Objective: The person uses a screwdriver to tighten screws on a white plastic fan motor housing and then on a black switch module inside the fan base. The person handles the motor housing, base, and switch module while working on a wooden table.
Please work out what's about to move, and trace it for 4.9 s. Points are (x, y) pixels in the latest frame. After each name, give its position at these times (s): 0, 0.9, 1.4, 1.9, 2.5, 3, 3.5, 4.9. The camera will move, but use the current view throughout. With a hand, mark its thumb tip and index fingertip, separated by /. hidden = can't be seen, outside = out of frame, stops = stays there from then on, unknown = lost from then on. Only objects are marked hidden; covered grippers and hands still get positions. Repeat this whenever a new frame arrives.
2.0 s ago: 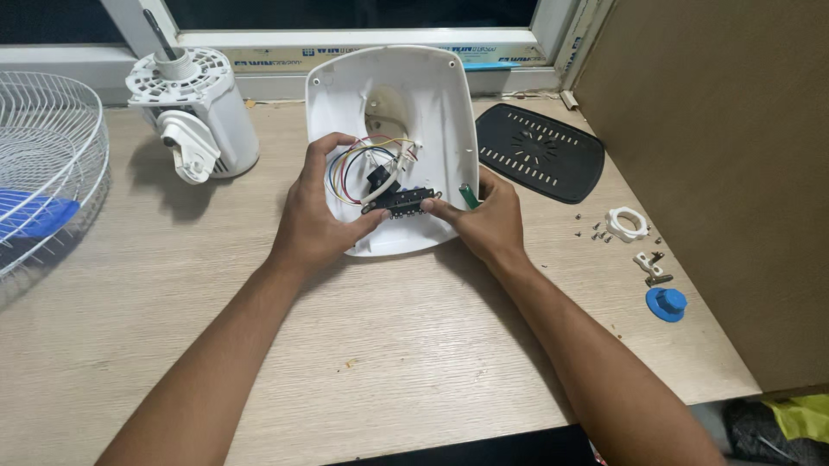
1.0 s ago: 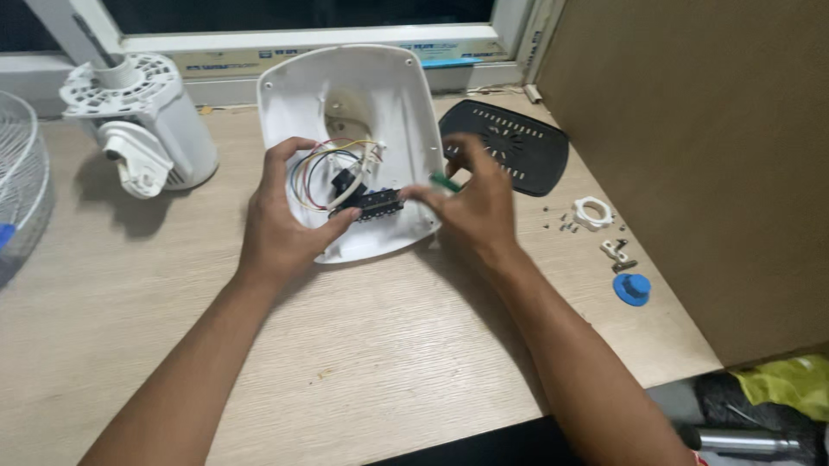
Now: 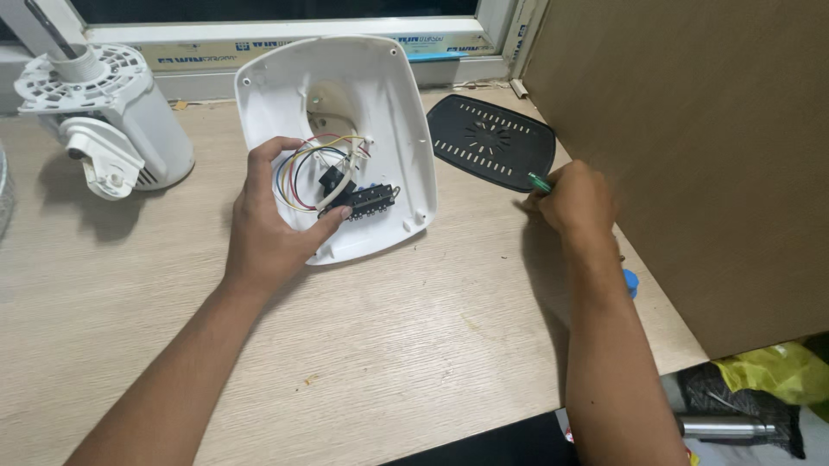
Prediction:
green-handled screwdriver: (540, 184) (443, 188) (432, 186) (430, 185) (425, 188) (418, 192) (414, 195) (465, 162)
small metal screw: hidden (412, 176) (398, 184) (398, 184) (395, 186) hidden hidden hidden
right hand: (532, 202)/(541, 190) (428, 188)/(417, 172) (418, 193)/(402, 177) (415, 189)/(403, 175) (411, 194)/(397, 180) (403, 193)/(400, 178) (406, 191)/(402, 179) (440, 154)/(444, 158)

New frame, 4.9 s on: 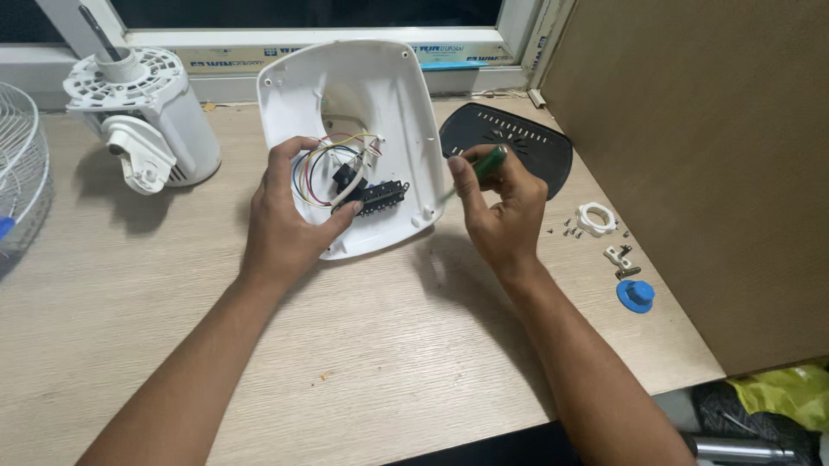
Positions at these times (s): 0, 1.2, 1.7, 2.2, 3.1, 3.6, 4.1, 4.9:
green-handled screwdriver: (479, 170) (440, 190) (446, 182) (405, 229) (406, 209) (469, 184) (484, 185) (635, 218)
small metal screw: hidden hidden (377, 233) (380, 230) hidden hidden hidden (519, 217)
right hand: (455, 162)/(459, 165) (415, 189)/(435, 187) (433, 178)/(432, 160) (383, 234)/(385, 217) (413, 234)/(405, 238) (452, 194)/(455, 192) (481, 207)/(485, 201) (641, 233)/(636, 232)

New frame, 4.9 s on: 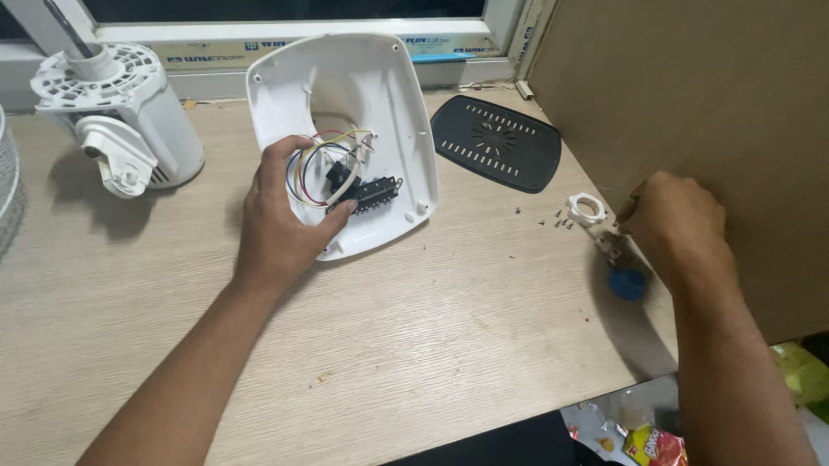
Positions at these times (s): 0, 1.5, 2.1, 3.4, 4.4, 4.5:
green-handled screwdriver: (630, 207) (465, 181) (445, 197) (430, 195) stops
right hand: (636, 223)/(631, 221) (420, 186)/(417, 172) (411, 188)/(404, 175) (404, 191)/(403, 177) stops

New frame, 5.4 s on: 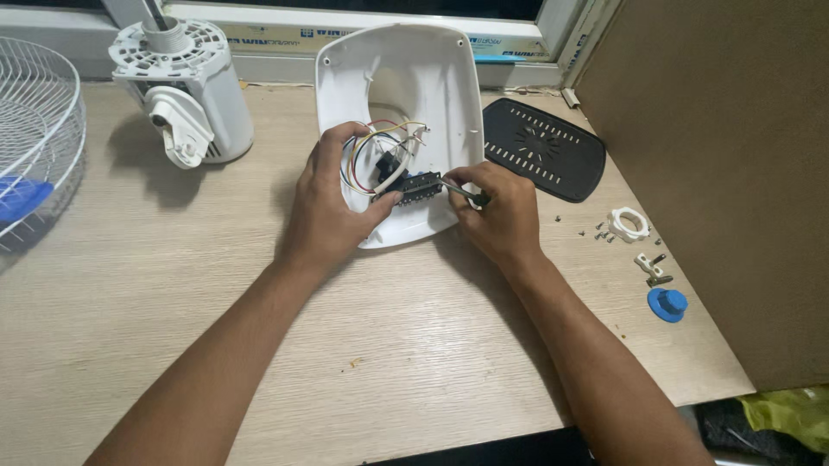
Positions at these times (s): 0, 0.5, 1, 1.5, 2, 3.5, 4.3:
green-handled screwdriver: (470, 195) (471, 194) (497, 183) (507, 173) (508, 185) (495, 190) (488, 192)
right hand: (452, 191)/(449, 174) (456, 185)/(455, 174) (468, 167)/(497, 149) (484, 172)/(488, 160) (482, 174)/(490, 173) (463, 189)/(481, 174) (463, 188)/(481, 188)

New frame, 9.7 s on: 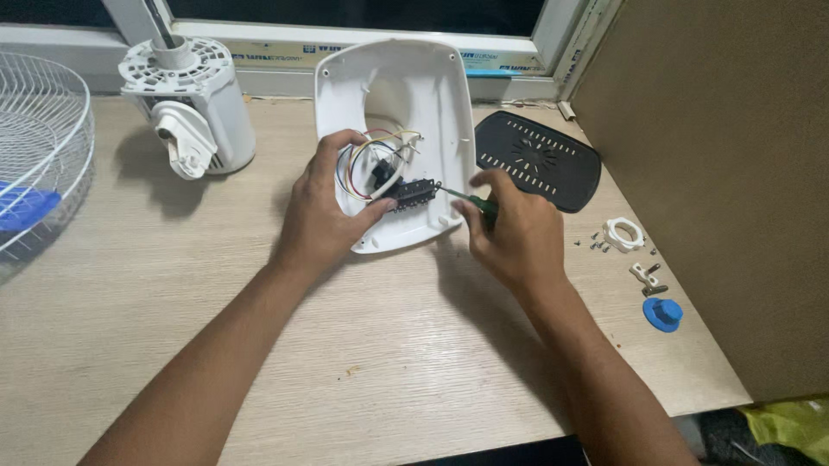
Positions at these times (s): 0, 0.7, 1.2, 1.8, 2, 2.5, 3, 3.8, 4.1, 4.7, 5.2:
right hand: (457, 202)/(477, 189) (460, 197)/(471, 206) (456, 202)/(465, 199) (456, 197)/(475, 201) (461, 194)/(479, 202) (460, 195)/(481, 207) (457, 198)/(475, 200) (464, 196)/(482, 191) (464, 200)/(476, 197) stops

